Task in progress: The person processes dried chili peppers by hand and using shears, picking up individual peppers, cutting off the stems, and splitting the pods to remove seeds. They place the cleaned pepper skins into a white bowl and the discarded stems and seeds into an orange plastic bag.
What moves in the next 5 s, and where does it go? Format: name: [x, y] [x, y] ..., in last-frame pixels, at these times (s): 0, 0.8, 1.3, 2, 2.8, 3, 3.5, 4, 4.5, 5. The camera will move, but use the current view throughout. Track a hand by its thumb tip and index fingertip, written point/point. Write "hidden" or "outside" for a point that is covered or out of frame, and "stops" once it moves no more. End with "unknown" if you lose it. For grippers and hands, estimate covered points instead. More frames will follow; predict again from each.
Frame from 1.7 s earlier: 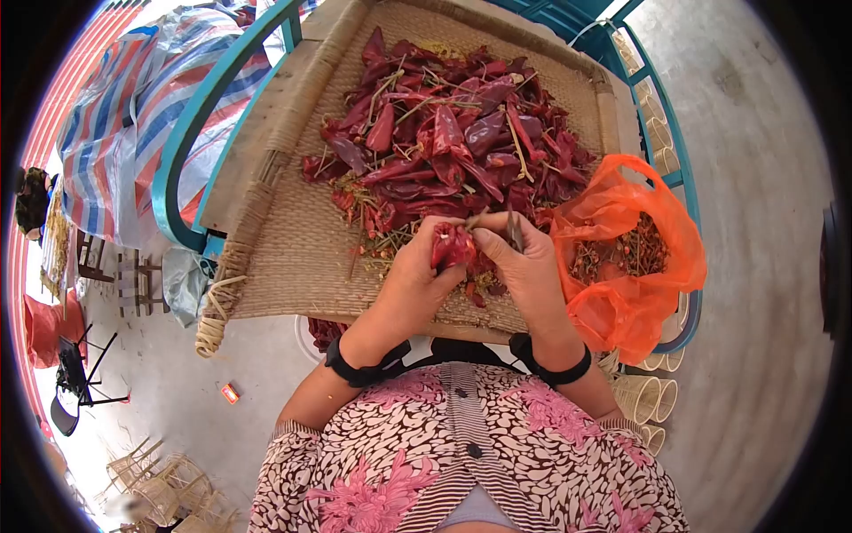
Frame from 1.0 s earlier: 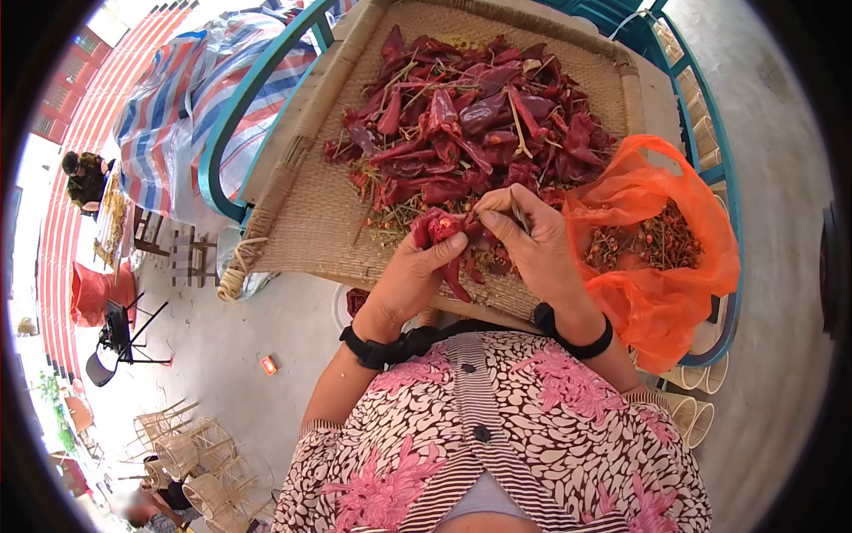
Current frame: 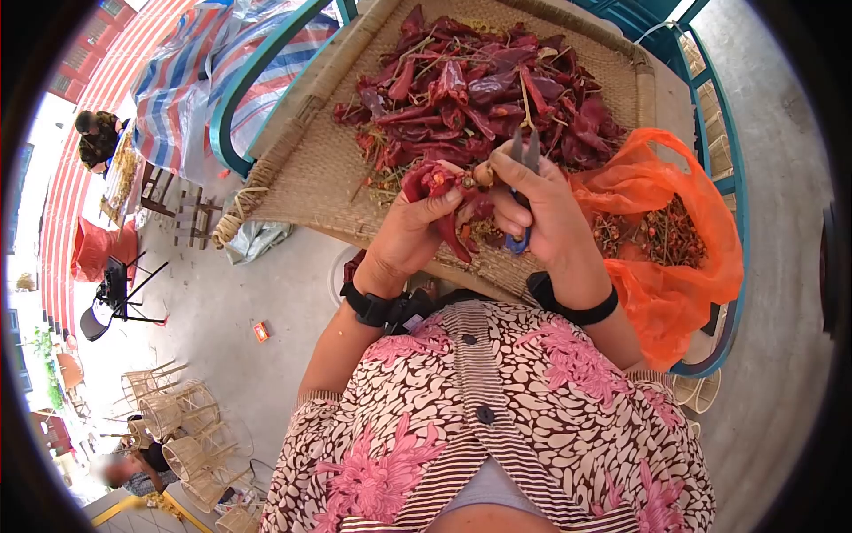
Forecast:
small blue-handled shears: [522, 187] [489, 198] [479, 202] [493, 217] [509, 235] [517, 204] [478, 233] [505, 219] [497, 207] [477, 211]
bunch of dried red chili skins: [434, 189] [410, 192] [424, 200] [415, 207] [409, 220] [410, 217] [418, 229] [412, 226] [371, 210] [403, 195]
short dried red chili piece: hidden hidden hidden hidden [460, 204] [476, 203] [453, 199] [453, 199] [469, 205] [444, 189]
left hand: [455, 195]/[459, 174] [439, 198]/[438, 178] [452, 211]/[451, 197] [441, 214]/[440, 197] [429, 235]/[443, 217] [432, 241]/[442, 216] [446, 239]/[453, 236] [438, 244]/[439, 226] [406, 212]/[395, 210] [434, 201]/[442, 186]
right hand: [505, 153]/[496, 168] [473, 208]/[487, 202] [468, 208]/[490, 206] [463, 212]/[466, 231] [494, 189]/[476, 215] [477, 208]/[479, 195] [454, 226]/[460, 207] [491, 191]/[479, 203] [495, 216]/[499, 197] [449, 223]/[467, 219]

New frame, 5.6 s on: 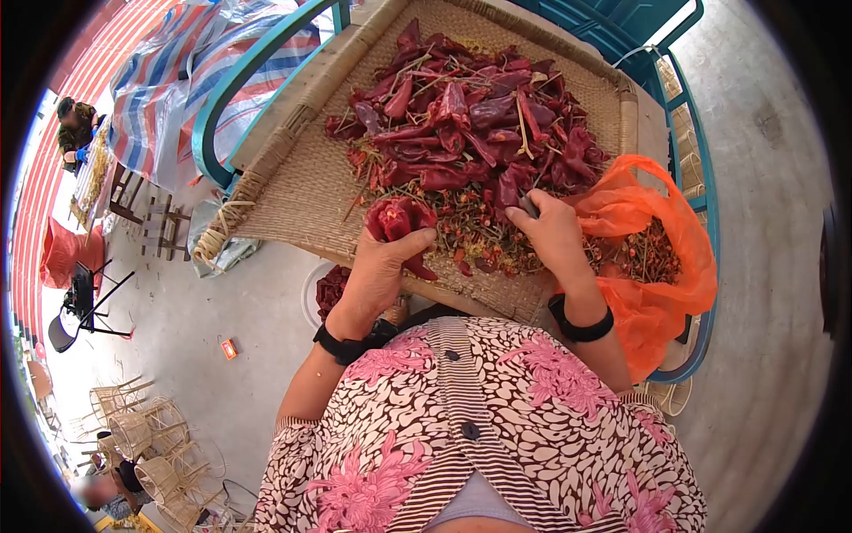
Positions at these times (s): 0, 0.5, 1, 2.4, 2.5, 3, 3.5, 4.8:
small blue-handled shears: [528, 207] [514, 256] [481, 256] [475, 230] [476, 233] [497, 225] [484, 124] hidden
bunch of dried red chili skins: [398, 220] [415, 233] [423, 234] [404, 244] [403, 243] [355, 227] [373, 212] [346, 198]
dark red dried chili: [506, 195] [462, 231] hidden hidden hidden hidden hidden hidden
left hand: [433, 234]/[421, 209] [457, 245]/[446, 215] [449, 251]/[444, 231] [434, 265]/[435, 252] [436, 265]/[436, 251] [367, 233]/[381, 229] [406, 217]/[400, 206] [399, 195]/[380, 168]
right hand: [510, 212]/[523, 210] [487, 223]/[489, 237] [457, 244]/[464, 234] [440, 236]/[454, 231] [445, 220]/[453, 221] [485, 201]/[481, 211] [478, 134]/[482, 108] [436, 118]/[426, 111]

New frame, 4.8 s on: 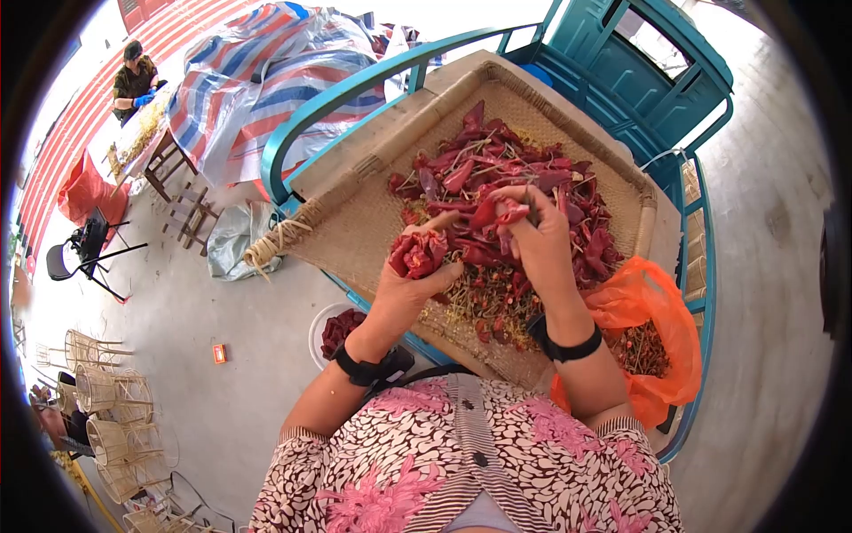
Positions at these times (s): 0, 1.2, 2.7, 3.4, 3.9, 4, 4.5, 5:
small blue-handled shears: hidden [559, 297] [502, 297] [499, 287] [480, 292] [480, 292] [472, 302] [479, 304]
handful of dried red chili pods: [498, 213] [520, 244] [455, 314] [451, 287] [447, 286] [448, 286] [451, 304] [457, 296]
left hand: [462, 262]/[449, 236] [327, 314]/[321, 306] [470, 303]/[480, 310] [455, 291]/[460, 275] [451, 295]/[451, 282] [453, 294]/[452, 282] [461, 307]/[459, 302] [456, 301]/[460, 297]
right hand: [502, 207]/[495, 199] [553, 263]/[548, 254] [487, 271]/[487, 278] [492, 300]/[504, 271] [480, 306]/[487, 280] [481, 308]/[487, 283] [472, 313]/[471, 313] [475, 310]/[477, 304]

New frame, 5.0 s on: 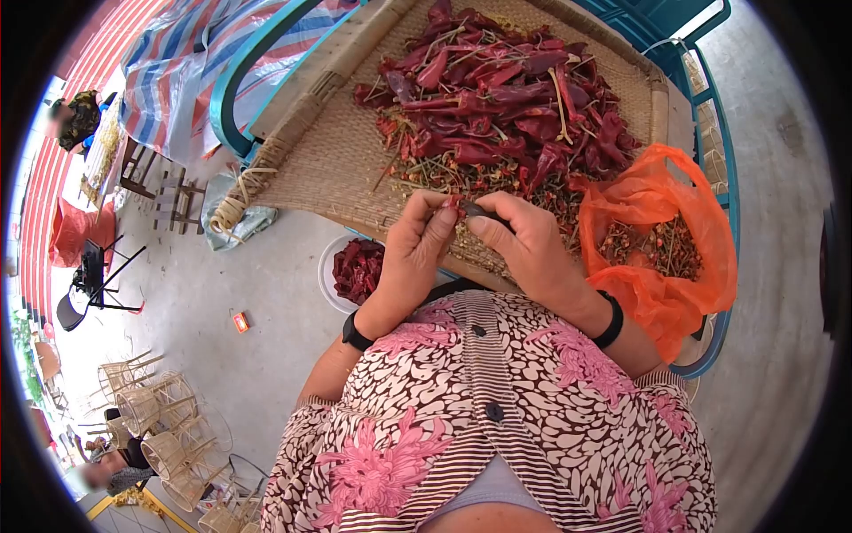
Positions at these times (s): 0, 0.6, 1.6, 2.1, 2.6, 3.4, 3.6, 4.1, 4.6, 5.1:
small blue-handled shears: [481, 212] [528, 246] [534, 231] [539, 166] [570, 150] [535, 169] [526, 176] [513, 208] [507, 206] [522, 208]
handful of dried red chili pods: [451, 207] [467, 210] [472, 216] [452, 214] [449, 172] [458, 176] [448, 177] [441, 195] [387, 189] [429, 193]
dried red chili with stem: [546, 165] [546, 165] [546, 165] [533, 167] [527, 161] [481, 199] [471, 199] [477, 215] hidden hidden
small red chili piece: hidden hidden hidden hidden hidden hidden hidden hidden [478, 219] [476, 190]
left hand: [450, 212]/[456, 206] [457, 206]/[464, 209] [466, 214]/[474, 218] [480, 222]/[480, 202] [474, 172]/[490, 168] [483, 182]/[494, 178] [476, 183]/[485, 181] [470, 210]/[475, 213] [419, 191]/[419, 191] [458, 187]/[479, 189]
right hand: [476, 220]/[478, 212] [511, 206]/[496, 220] [520, 195]/[507, 212] [526, 177]/[540, 150] [538, 150]/[542, 147] [500, 168]/[499, 163] [493, 173]/[492, 168] [499, 173]/[490, 174] [499, 220]/[502, 200] [491, 207]/[490, 190]

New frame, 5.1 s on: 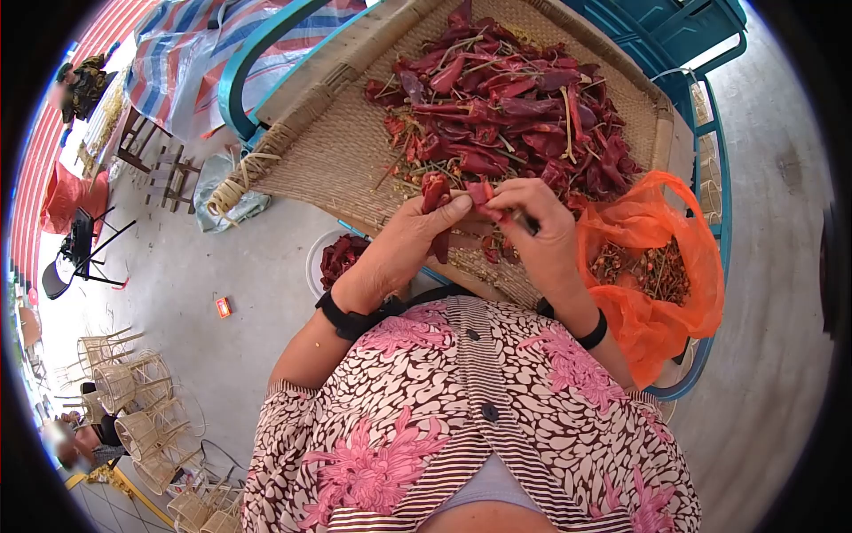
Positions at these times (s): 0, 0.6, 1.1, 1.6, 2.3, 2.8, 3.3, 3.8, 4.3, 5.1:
small blue-handled shears: [524, 221] [487, 171] [492, 192] [483, 213] [523, 215] [604, 194] [471, 111] [572, 166] [542, 220] [557, 226]
handful of dried red chili pods: [435, 197] [393, 187] [443, 175] [448, 183] [451, 211] [450, 211] [429, 193] [485, 174] [498, 202] [465, 232]
left hand: [466, 195]/[484, 198] [430, 186]/[429, 179] [469, 182]/[471, 172] [474, 193]/[477, 189] [479, 235]/[484, 221] [474, 227]/[460, 220] [468, 202]/[456, 202] [526, 187]/[512, 159] [521, 211]/[516, 186] [501, 256]/[493, 229]
right hand: [494, 217]/[496, 201] [487, 182]/[491, 160] [474, 196]/[481, 180] [479, 195]/[477, 182] [505, 189]/[499, 197] [571, 174]/[567, 175] [469, 121]/[474, 100] [536, 162]/[533, 158] [534, 205]/[542, 191] [539, 202]/[535, 209]

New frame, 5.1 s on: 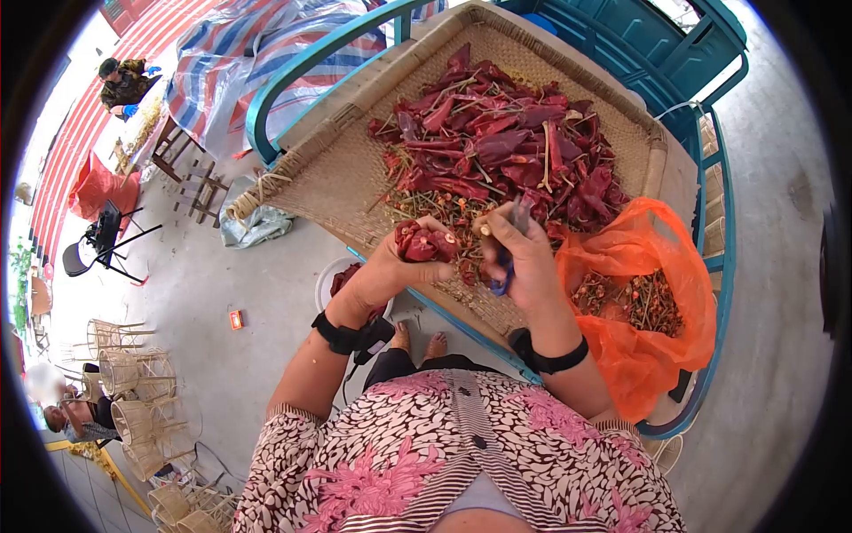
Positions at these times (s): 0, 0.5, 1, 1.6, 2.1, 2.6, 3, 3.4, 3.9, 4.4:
small blue-handled shears: [511, 243] [470, 165] [514, 146] [521, 172] [502, 198] [519, 198] [490, 168] [531, 150] [513, 177] [469, 202]
handful of dried red chili pods: [423, 244] [394, 238] [404, 207] [465, 204] [441, 201] [433, 221] [437, 206] [398, 178] [433, 178] [424, 187]
left hand: [454, 267]/[450, 243] [424, 251]/[431, 241] [431, 216]/[426, 205] [481, 218]/[473, 166] [461, 226]/[465, 212] [455, 260]/[467, 224] [458, 224]/[456, 203] [434, 185]/[432, 171] [474, 186]/[464, 168] [456, 194]/[451, 176]
right hand: [493, 220]/[490, 227] [476, 170]/[468, 153] [508, 145]/[515, 132] [487, 169]/[485, 174] [472, 197]/[476, 205] [486, 203]/[490, 197] [491, 170]/[490, 148] [510, 145]/[506, 145] [492, 169]/[485, 165] [459, 181]/[462, 173]

